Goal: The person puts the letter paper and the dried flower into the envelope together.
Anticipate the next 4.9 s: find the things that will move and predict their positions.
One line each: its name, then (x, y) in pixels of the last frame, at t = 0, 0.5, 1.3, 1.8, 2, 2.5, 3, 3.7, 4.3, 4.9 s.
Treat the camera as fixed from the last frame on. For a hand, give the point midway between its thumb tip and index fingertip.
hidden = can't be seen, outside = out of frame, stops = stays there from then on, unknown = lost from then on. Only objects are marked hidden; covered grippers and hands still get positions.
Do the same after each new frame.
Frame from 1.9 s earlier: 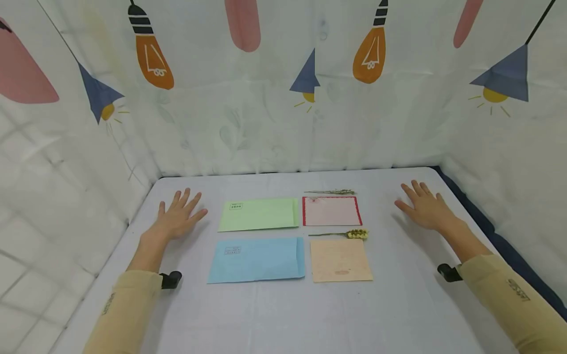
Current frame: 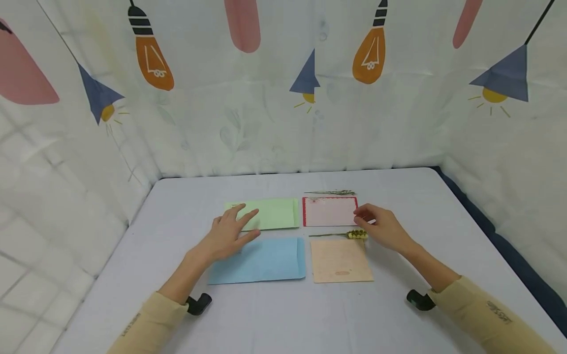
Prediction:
left hand: (248, 223) (265, 237) (274, 259) (270, 264) (270, 262) (270, 263) (267, 264) stops
right hand: (347, 219) (327, 232) (301, 249) (290, 255) (289, 255) (288, 254) (286, 253) (290, 253) (317, 248) (345, 245)

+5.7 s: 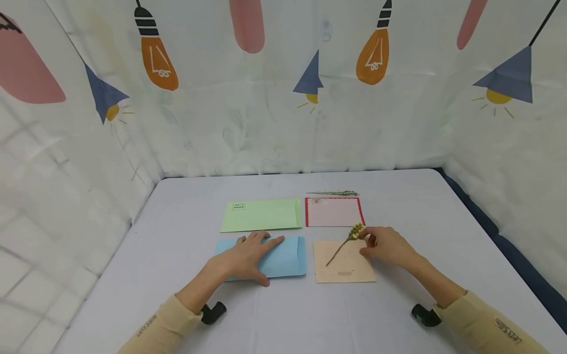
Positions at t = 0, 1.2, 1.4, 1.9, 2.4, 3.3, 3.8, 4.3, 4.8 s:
peach letter paper: (344, 262) (341, 256) (340, 253) (336, 250) (330, 255) (328, 256) (327, 254) (326, 254) (318, 256)
yellow dried flower: (348, 239) (346, 233) (342, 231) (338, 230) (336, 231) stops
right hand: (354, 249) (353, 240) (352, 238) (348, 237) (343, 240) (340, 242) (338, 239) (338, 240) (334, 243)

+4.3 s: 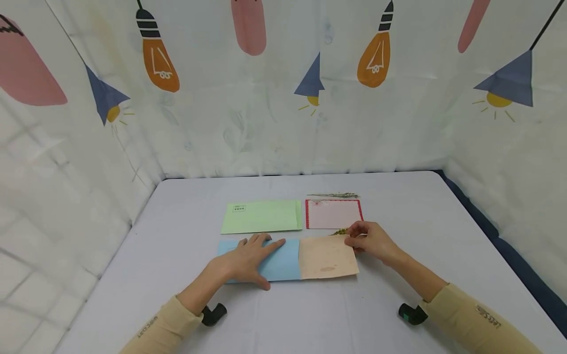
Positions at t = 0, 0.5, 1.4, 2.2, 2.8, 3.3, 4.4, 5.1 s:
peach letter paper: (327, 257) (319, 259) (308, 259) (305, 261) (308, 260) (308, 260) (304, 260) (302, 260)
right hand: (339, 242) (334, 245) (328, 246) (321, 245) (315, 246) (310, 247) (301, 247) (298, 247)

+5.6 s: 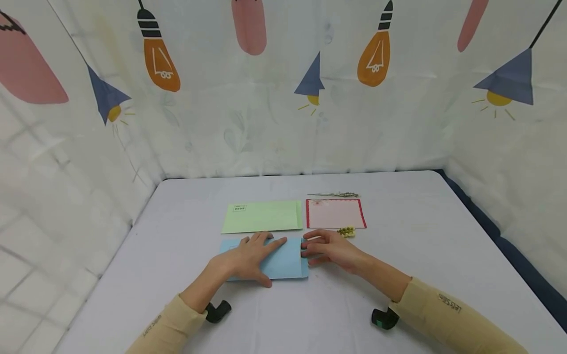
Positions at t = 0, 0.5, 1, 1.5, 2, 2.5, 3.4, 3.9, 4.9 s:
right hand: (297, 245) (312, 241) (334, 233) (346, 228) (345, 227) (343, 232) (350, 231) (353, 231) (346, 236)

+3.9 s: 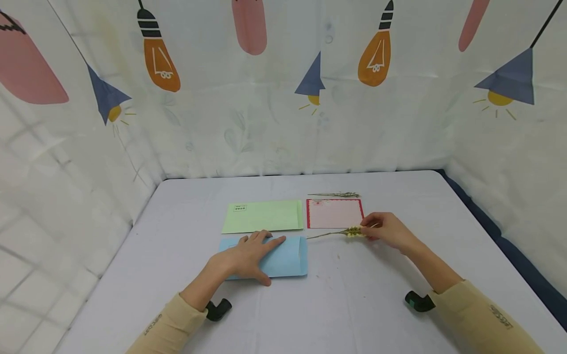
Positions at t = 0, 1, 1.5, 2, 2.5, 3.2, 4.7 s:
yellow dried flower: (341, 232) (335, 238) (325, 242) (317, 246) (312, 247) (307, 251) (304, 255)
right hand: (354, 231) (346, 237) (337, 241) (329, 246) (322, 248) (314, 251) (302, 256)

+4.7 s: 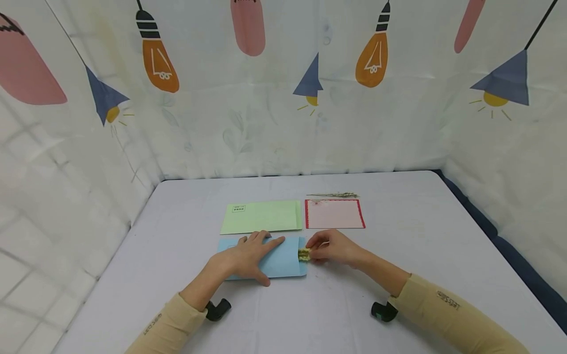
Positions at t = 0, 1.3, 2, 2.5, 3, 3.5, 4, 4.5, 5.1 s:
right hand: (300, 256) (294, 258) (293, 256) (301, 252) (306, 237) (301, 219) (295, 211) (290, 210) (287, 213)

